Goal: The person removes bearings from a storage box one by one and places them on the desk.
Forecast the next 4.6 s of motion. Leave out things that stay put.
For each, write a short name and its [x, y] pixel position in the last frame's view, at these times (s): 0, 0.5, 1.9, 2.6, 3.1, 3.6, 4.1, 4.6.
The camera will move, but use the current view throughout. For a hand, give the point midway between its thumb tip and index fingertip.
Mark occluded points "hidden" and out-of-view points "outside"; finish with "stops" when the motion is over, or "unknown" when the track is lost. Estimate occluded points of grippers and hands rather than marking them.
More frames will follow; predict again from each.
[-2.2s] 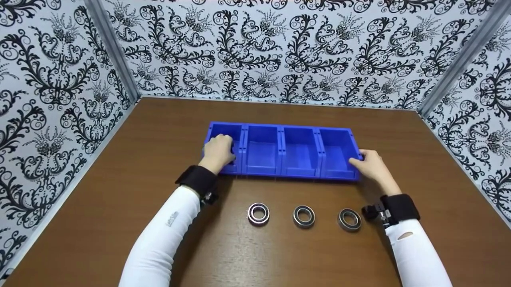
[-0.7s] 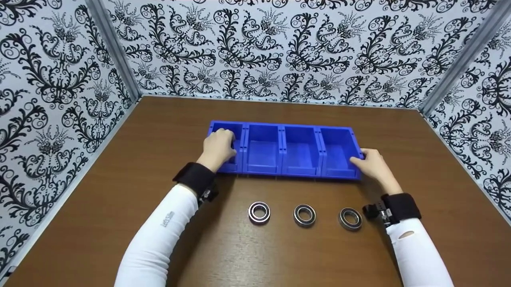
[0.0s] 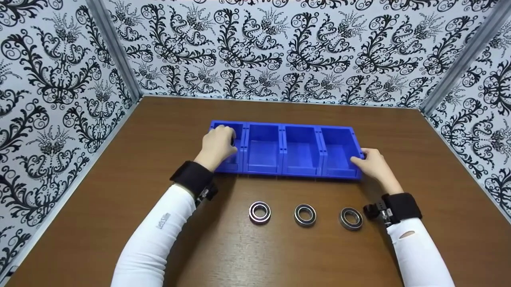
metal ball bearing: [231, 140] [231, 138] [230, 142] [227, 147] [225, 151] [223, 156] [221, 161] [221, 166]
left hand: [235, 146] [236, 144] [236, 148] [234, 152] [232, 157] [230, 161] [227, 166] [228, 170]

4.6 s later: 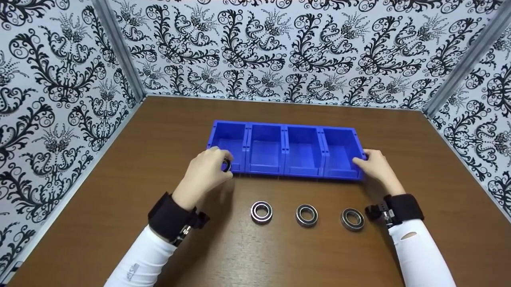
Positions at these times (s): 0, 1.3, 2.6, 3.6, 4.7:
metal ball bearing: [224, 165] [223, 178] [223, 192] [221, 201] [221, 205]
left hand: [230, 170] [229, 183] [228, 198] [227, 207] [227, 213]

